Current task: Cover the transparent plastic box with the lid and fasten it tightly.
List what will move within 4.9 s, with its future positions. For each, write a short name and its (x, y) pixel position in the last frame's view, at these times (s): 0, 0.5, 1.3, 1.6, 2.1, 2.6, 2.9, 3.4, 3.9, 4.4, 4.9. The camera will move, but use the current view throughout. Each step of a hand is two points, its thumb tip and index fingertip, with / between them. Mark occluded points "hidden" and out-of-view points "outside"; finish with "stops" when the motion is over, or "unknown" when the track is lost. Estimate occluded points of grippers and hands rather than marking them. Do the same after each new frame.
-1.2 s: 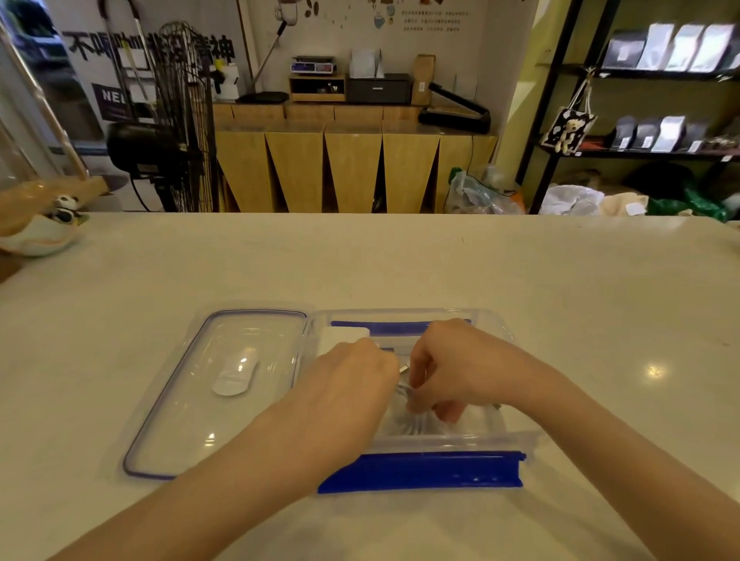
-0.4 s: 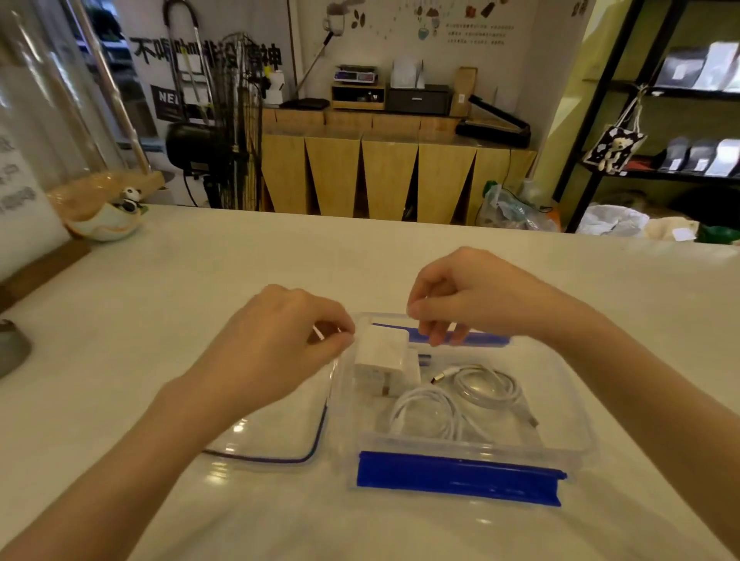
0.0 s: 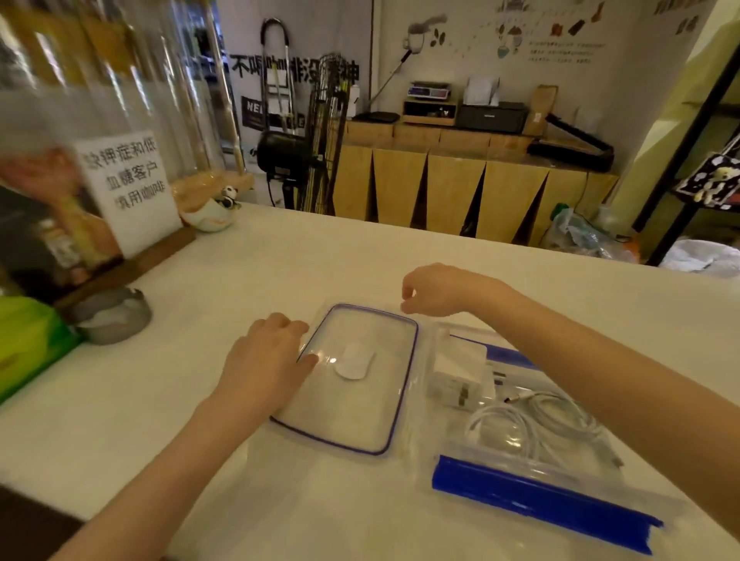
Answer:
clear plastic lid with blue rim: (349, 376) (352, 338) (608, 381) (611, 420) (597, 427) (613, 438) (593, 429) (612, 430) (599, 412) (547, 395) (557, 389)
transparent plastic box with blue latches: (534, 434) (534, 434) (534, 434) (534, 434) (534, 434) (535, 438) (530, 433) (537, 430) (531, 423) (515, 426) (521, 426)
left hand: (317, 349)/(306, 324) (299, 303)/(304, 280) (566, 449)/(581, 400) (564, 489)/(577, 446) (538, 488)/(550, 439) (533, 485)/(539, 428) (505, 518)/(534, 430) (533, 480)/(542, 424) (538, 371)/(561, 366) (511, 332)/(499, 340) (515, 331)/(509, 334)
right hand: (402, 304)/(405, 301) (430, 297)/(426, 287) (627, 321)/(623, 307) (646, 365)/(636, 349) (634, 369)/(629, 351) (577, 510)/(570, 435) (583, 540)/(566, 437) (610, 486)/(567, 431) (563, 365)/(544, 356) (525, 331)/(528, 351) (533, 331)/(524, 332)

